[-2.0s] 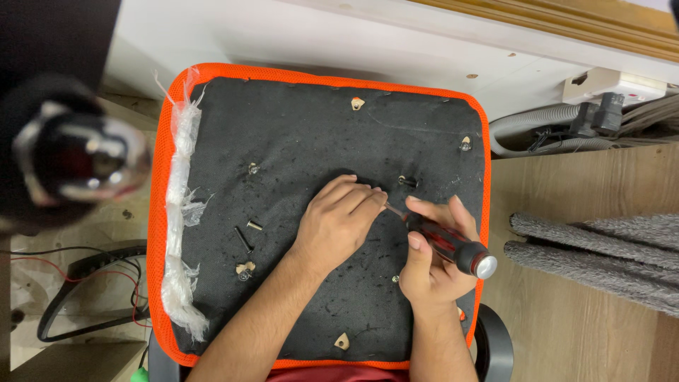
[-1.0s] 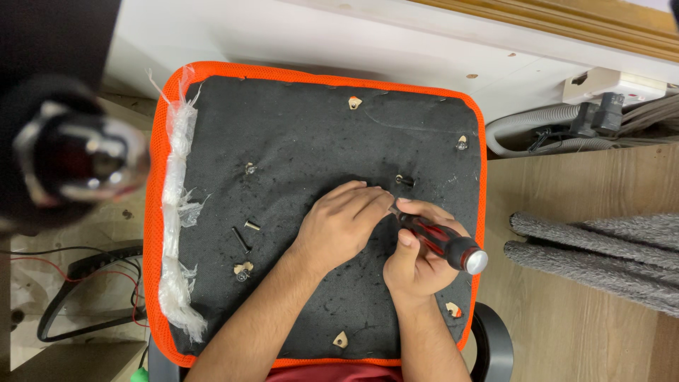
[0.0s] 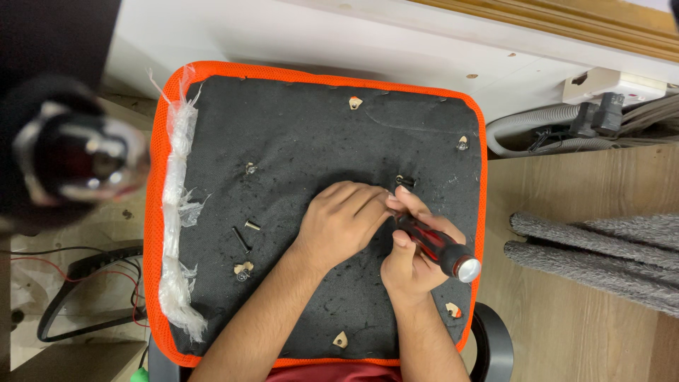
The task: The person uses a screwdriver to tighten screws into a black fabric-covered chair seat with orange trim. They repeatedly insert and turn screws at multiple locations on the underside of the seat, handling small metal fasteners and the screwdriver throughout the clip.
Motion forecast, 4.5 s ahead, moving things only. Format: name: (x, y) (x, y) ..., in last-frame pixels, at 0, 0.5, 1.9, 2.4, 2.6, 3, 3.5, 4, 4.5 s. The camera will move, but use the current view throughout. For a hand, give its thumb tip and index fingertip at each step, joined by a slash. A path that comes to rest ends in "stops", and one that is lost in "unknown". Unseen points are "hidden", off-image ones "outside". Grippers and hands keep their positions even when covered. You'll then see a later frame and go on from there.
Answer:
red and black screwdriver: (430, 242) (433, 244) (438, 236) (427, 228) (426, 230) (430, 233) (434, 241) (441, 236) (428, 228)
left hand: (386, 208)/(383, 202) (391, 209)/(385, 201) (382, 200)/(379, 196) (374, 199)/(369, 189) stops
right hand: (397, 238)/(424, 216) (397, 235)/(420, 211) (401, 223)/(407, 199) (396, 222)/(410, 201) (391, 226)/(406, 201) (393, 224)/(409, 200) (391, 225)/(412, 193) (391, 208)/(411, 177) (381, 204)/(397, 193)

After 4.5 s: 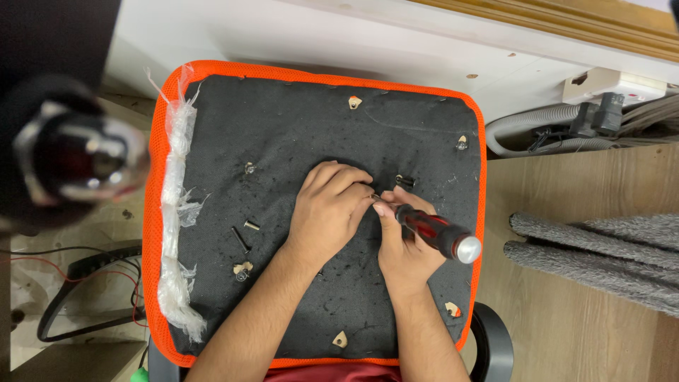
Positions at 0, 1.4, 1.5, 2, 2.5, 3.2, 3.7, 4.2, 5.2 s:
red and black screwdriver: (428, 227) (437, 226) (436, 226) (432, 231) (434, 242) (477, 214) (415, 161) (354, 165) (344, 163)
small metal screw fastener: hidden hidden hidden hidden hidden (366, 187) (364, 189) (351, 188) hidden
left hand: (373, 196)/(369, 192) (370, 198)/(370, 190) (370, 196)/(369, 195) (370, 195)/(366, 191) (370, 195)/(366, 192) (364, 187)/(365, 179) (361, 189)/(364, 181) (351, 187)/(348, 171) (346, 191)/(313, 139)
right hand: (380, 204)/(396, 193) (382, 200)/(383, 184) (381, 199)/(382, 183) (378, 199)/(382, 182) (378, 202)/(381, 180) (405, 203)/(395, 194) (399, 210)/(384, 209) (370, 208)/(368, 203) (361, 207)/(365, 204)

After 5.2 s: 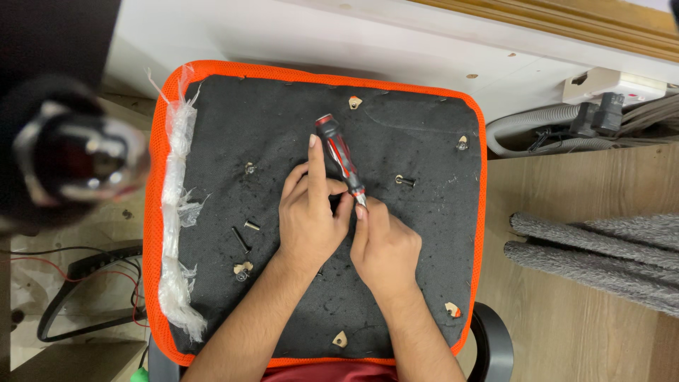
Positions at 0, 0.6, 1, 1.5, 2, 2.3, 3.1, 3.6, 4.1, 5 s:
red and black screwdriver: (343, 162) (339, 158) (349, 162) (356, 155) (421, 224) (378, 226) (398, 244) (378, 222) (369, 204) (367, 214)
left hand: (345, 190)/(311, 139) (349, 187)/(314, 138) (347, 190)/(320, 139) (351, 188)/(328, 149) (350, 187)/(353, 182) (351, 188)/(353, 181) (351, 188)/(354, 181) (347, 187)/(353, 183) (347, 185)/(350, 185) (347, 186)/(345, 187)
right hand: (360, 207)/(364, 203) (356, 201)/(362, 203) (362, 205)/(366, 201) (368, 201)/(370, 200) (381, 205)/(377, 198) (361, 208)/(362, 202) (359, 200)/(362, 195) (347, 196)/(355, 191) (344, 189)/(351, 188) (342, 190)/(349, 183)

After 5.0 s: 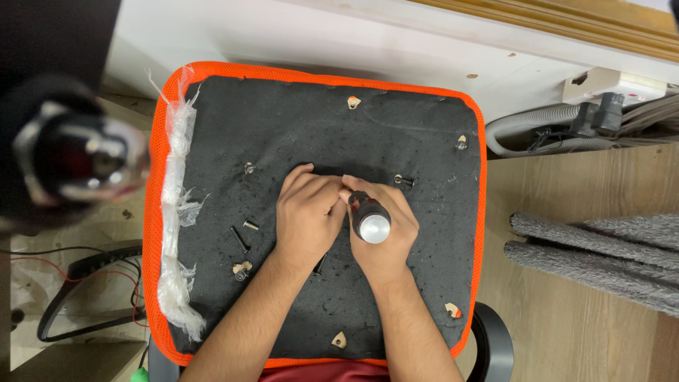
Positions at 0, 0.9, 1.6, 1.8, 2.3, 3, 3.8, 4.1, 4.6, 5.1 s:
red and black screwdriver: (366, 213) (381, 208) (387, 219) (387, 233) (382, 220) (381, 205) (381, 205) stops
left hand: (347, 186)/(345, 187) (353, 188)/(350, 187) (351, 188)/(352, 176) (349, 190)/(350, 163) (353, 190)/(345, 154) (351, 187)/(345, 153) (351, 188)/(346, 153) (351, 186)/(345, 153) (350, 188)/(347, 155) (350, 188)/(347, 160)
right hand: (342, 190)/(349, 183) (348, 193)/(354, 182) (346, 193)/(360, 189) (352, 202)/(355, 189) (348, 195)/(357, 187) (353, 193)/(354, 184) stops

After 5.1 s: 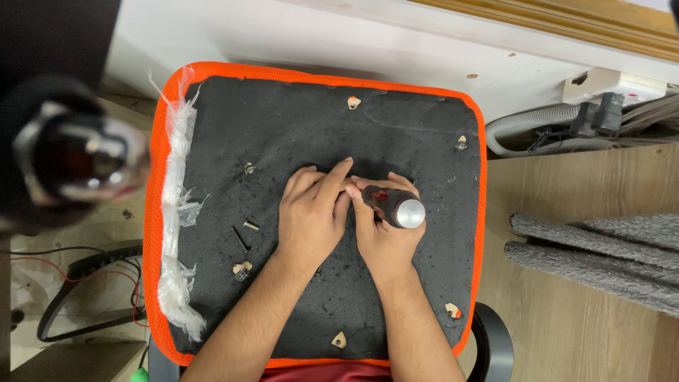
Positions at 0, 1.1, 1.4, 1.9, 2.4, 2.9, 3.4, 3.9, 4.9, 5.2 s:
red and black screwdriver: (387, 203) (381, 218) (398, 211) (413, 205) (405, 209) (414, 206) (409, 223) (420, 214) (397, 213) (389, 209)
left hand: (351, 188)/(348, 159) (349, 190)/(348, 164) (350, 188)/(347, 166) (353, 188)/(349, 183) (351, 187)/(348, 183) (354, 190)/(351, 184) (354, 188)/(350, 185) (356, 188)/(352, 184) stops
right hand: (353, 187)/(353, 184) (349, 192)/(353, 187) (354, 191)/(353, 186) (361, 186)/(359, 177) (355, 187)/(353, 181) (361, 188)/(359, 183) (360, 194)/(357, 186) (368, 192)/(363, 182) (356, 194)/(354, 184) (351, 192)/(355, 184)

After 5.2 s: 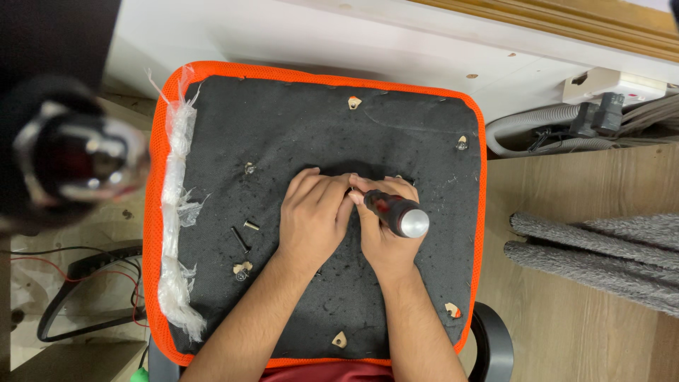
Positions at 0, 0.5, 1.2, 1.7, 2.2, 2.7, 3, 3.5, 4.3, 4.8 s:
red and black screwdriver: (389, 209) (397, 197) (393, 206) (396, 234) (370, 227) (381, 228) (385, 227) (392, 210) (375, 213) (378, 214)
right hand: (351, 192)/(355, 184) (358, 191)/(363, 186) (358, 193)/(360, 188) (362, 198)/(364, 197) (354, 199)/(356, 192) stops

